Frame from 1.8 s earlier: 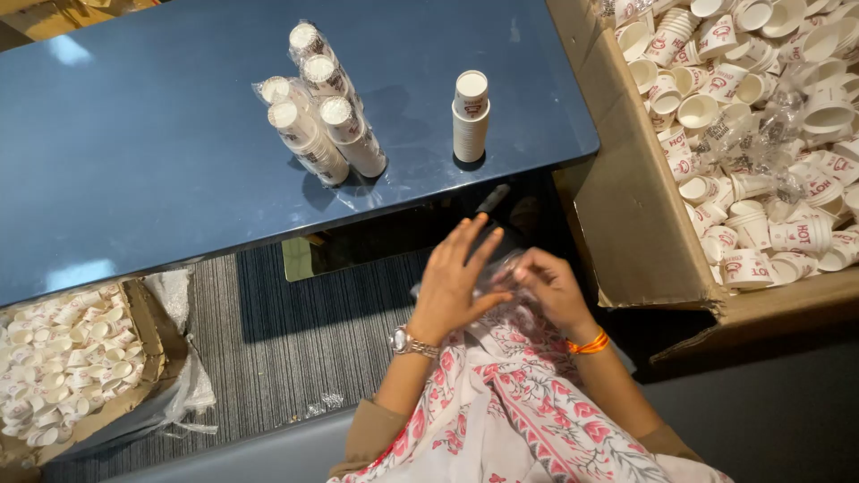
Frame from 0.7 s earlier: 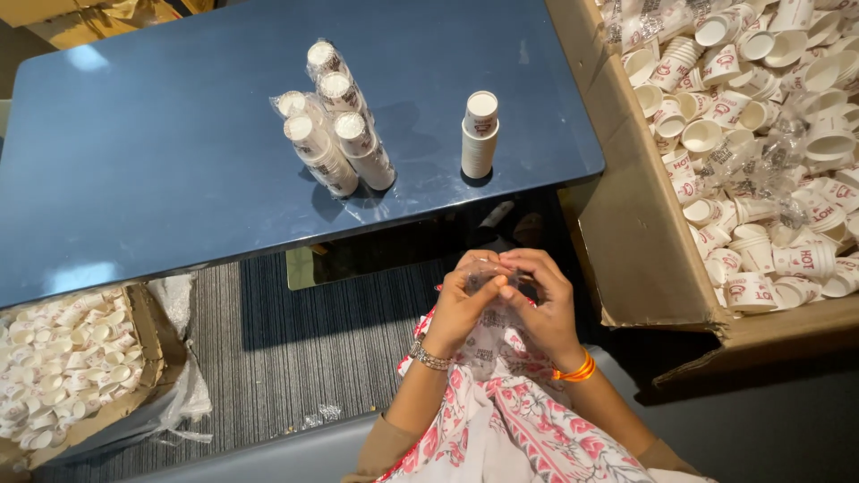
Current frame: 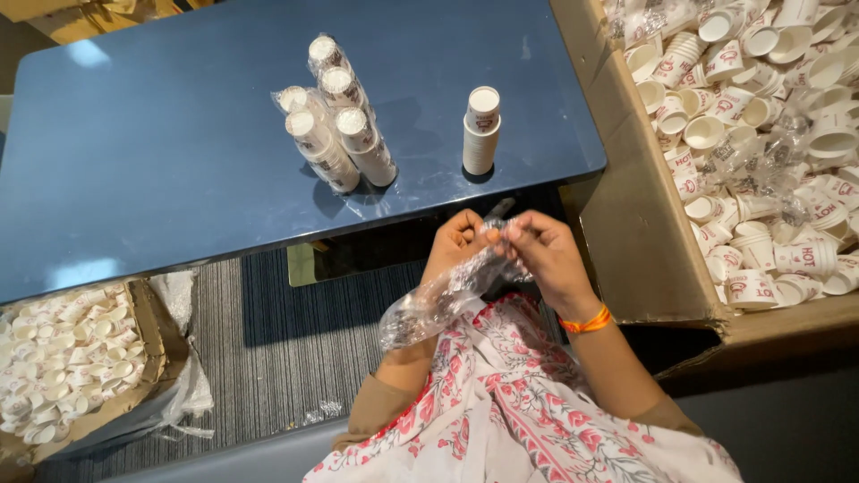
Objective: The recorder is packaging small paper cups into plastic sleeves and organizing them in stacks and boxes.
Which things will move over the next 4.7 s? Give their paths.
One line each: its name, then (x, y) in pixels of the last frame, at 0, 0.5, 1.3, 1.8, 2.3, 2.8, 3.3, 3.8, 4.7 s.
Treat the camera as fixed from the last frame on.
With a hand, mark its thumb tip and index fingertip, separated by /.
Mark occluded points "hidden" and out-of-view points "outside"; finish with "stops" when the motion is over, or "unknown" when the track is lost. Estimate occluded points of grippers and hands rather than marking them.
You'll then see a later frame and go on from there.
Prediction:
stack of white paper cups: (481, 133) (481, 133) (478, 159) (498, 279) (502, 316) (471, 310) (466, 302) (397, 206) (361, 118)
clear plastic sleeve: (440, 298) (457, 77) (478, 151) (502, 286) (504, 320) (472, 312) (470, 306) (398, 205) (363, 118)
bunch of plastic-wrapped cup stacks: (336, 122) (336, 122) (336, 122) (336, 122) (336, 122) (336, 122) (336, 122) (336, 122) (303, 75)
left hand: (493, 231)/(488, 235) (449, 107)/(454, 103) (458, 175)/(455, 176) (471, 234)/(471, 236) (481, 267)/(480, 269) (467, 255)/(462, 255) (443, 247)/(447, 266) (377, 203)/(291, 180) (369, 152)/(296, 103)
right hand: (511, 230)/(506, 235) (500, 97)/(495, 101) (495, 175)/(498, 173) (497, 237)/(497, 230) (492, 252)/(489, 249) (474, 274)/(473, 267) (453, 302)/(446, 254) (391, 231)/(405, 194) (362, 162)/(370, 91)

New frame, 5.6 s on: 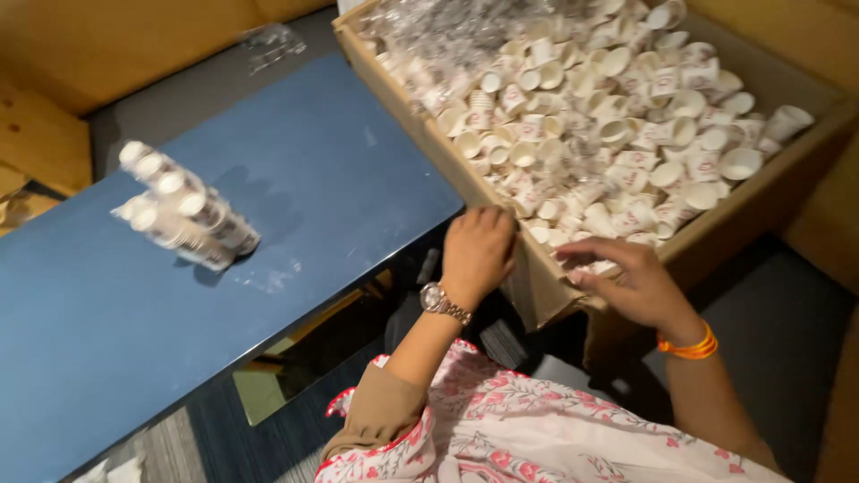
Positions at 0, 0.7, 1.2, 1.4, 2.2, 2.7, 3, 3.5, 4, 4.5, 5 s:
stack of white paper cups: hidden hidden (569, 165) (569, 172) (585, 185) (588, 179) (588, 181) (596, 162) (591, 176) (595, 164) (596, 174)
left hand: (517, 239)/(510, 209) (592, 204)/(588, 184) (583, 153)/(558, 158) (588, 159)/(562, 152) (603, 185)/(559, 137) (615, 167)/(590, 172) (618, 169)/(596, 171) (612, 160)/(570, 154) (610, 170)/(589, 158) (616, 165)/(573, 141) (620, 168)/(597, 154)
right hand: (574, 278)/(563, 252) (591, 250)/(582, 241) (585, 180)/(594, 158) (595, 177)/(598, 171) (597, 153)/(605, 155) (619, 226)/(615, 219) (633, 220)/(632, 214) (618, 149)/(618, 155) (612, 238)/(598, 228) (608, 156)/(611, 163) (611, 209)/(618, 200)

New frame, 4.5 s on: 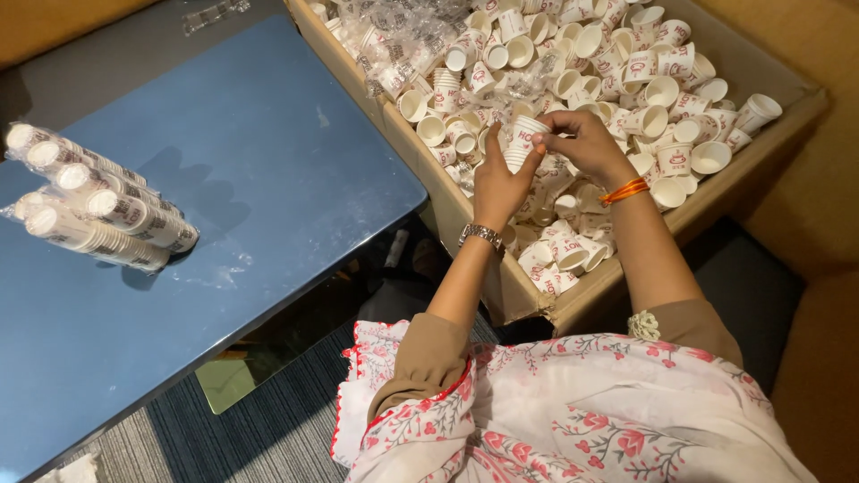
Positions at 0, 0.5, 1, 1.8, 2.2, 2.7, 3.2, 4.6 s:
left hand: (543, 148)/(498, 124) (547, 151)/(523, 137) (547, 154)/(521, 137) (546, 153)/(513, 113) (548, 158)/(524, 134) (548, 158)/(524, 132) (548, 158)/(521, 131) (553, 164)/(522, 134)
right hand: (534, 138)/(538, 145) (546, 187)/(551, 177) (546, 219)/(542, 212) (543, 135)/(531, 136) (554, 119)/(545, 129) (548, 202)/(547, 192) (538, 200)/(539, 201) (566, 202)/(551, 178)

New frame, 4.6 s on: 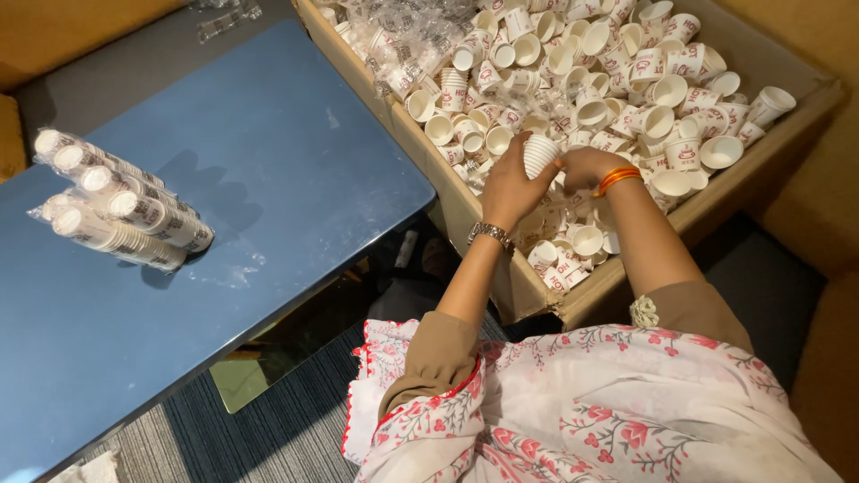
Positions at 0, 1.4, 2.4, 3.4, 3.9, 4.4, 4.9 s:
right hand: (575, 199)/(560, 175) (553, 179)/(554, 170) (598, 177)/(606, 146) (558, 133)/(550, 115) (574, 103)/(569, 89) (566, 125)/(561, 103) (577, 101)/(582, 98)

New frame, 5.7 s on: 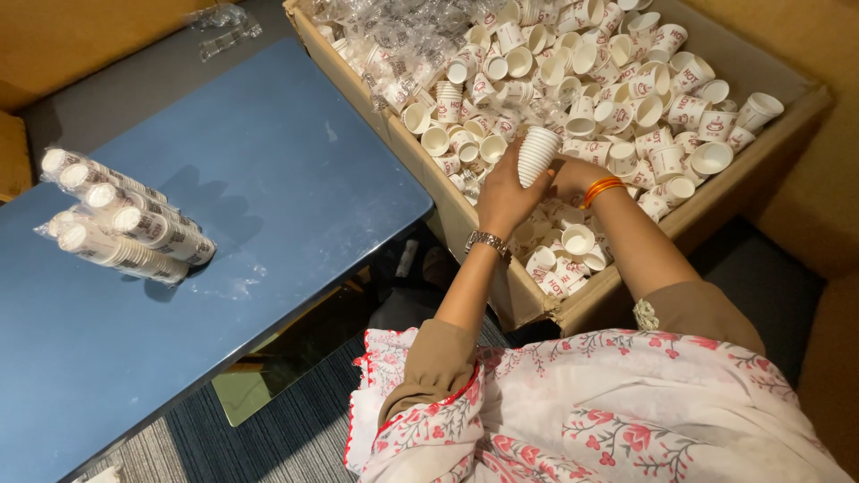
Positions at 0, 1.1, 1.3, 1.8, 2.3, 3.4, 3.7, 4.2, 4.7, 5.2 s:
short stack of nested paper cups: hidden hidden hidden hidden hidden hidden hidden (562, 93) (575, 95) (543, 118)
right hand: (532, 190)/(528, 178) (564, 116)/(556, 123) (545, 217)/(537, 216) (553, 223)/(548, 220) (563, 124)/(561, 118) (561, 137)/(572, 91) (548, 138)/(557, 112) (566, 92)/(560, 67) (567, 74)/(579, 76) (556, 86)/(546, 100)

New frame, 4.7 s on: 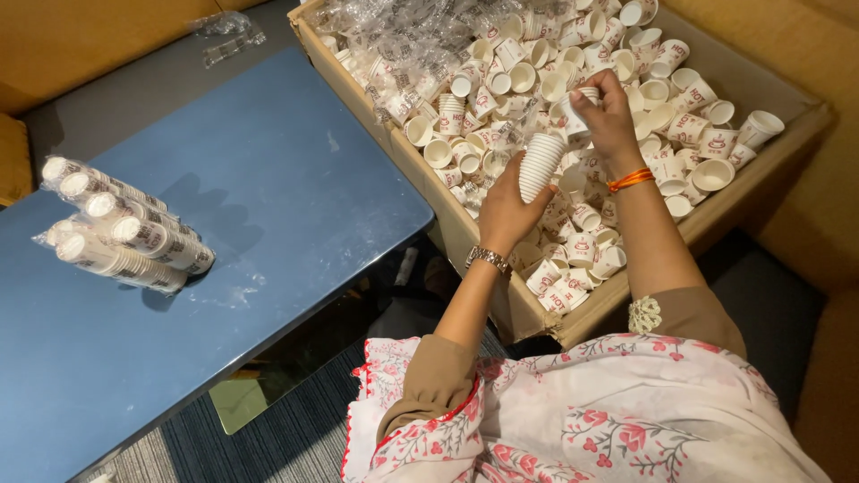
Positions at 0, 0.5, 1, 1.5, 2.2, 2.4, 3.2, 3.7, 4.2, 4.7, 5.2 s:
stack of white paper cups: (538, 169) (537, 160) (551, 172) (544, 164) (536, 155) (470, 174) (280, 226) (306, 206) (290, 223) stops
clear plastic sleeve: hidden hidden hidden hidden hidden (525, 174) (505, 191) (505, 174) (427, 290) (405, 342) (354, 319)
short stack of nested paper cups: (578, 110) (546, 132) hidden hidden hidden hidden hidden hidden hidden hidden hidden
left hand: (553, 187)/(520, 149) (552, 184)/(521, 148) (556, 198)/(533, 160) (553, 193)/(527, 154) (553, 181)/(518, 147) (489, 191)/(470, 157) (294, 229)/(288, 216) (300, 243)/(324, 214) (391, 258)/(371, 218) (370, 303)/(363, 260) (325, 268)/(331, 267)
right hand: (571, 90)/(583, 92) (560, 101)/(550, 114) (565, 136)/(550, 120) (572, 169)/(579, 154) (603, 84)/(579, 89) (532, 161)/(533, 146) (534, 182)/(525, 172) (540, 158)/(534, 150) (477, 238)/(478, 226) (364, 289)/(364, 276) (353, 284)/(340, 271)

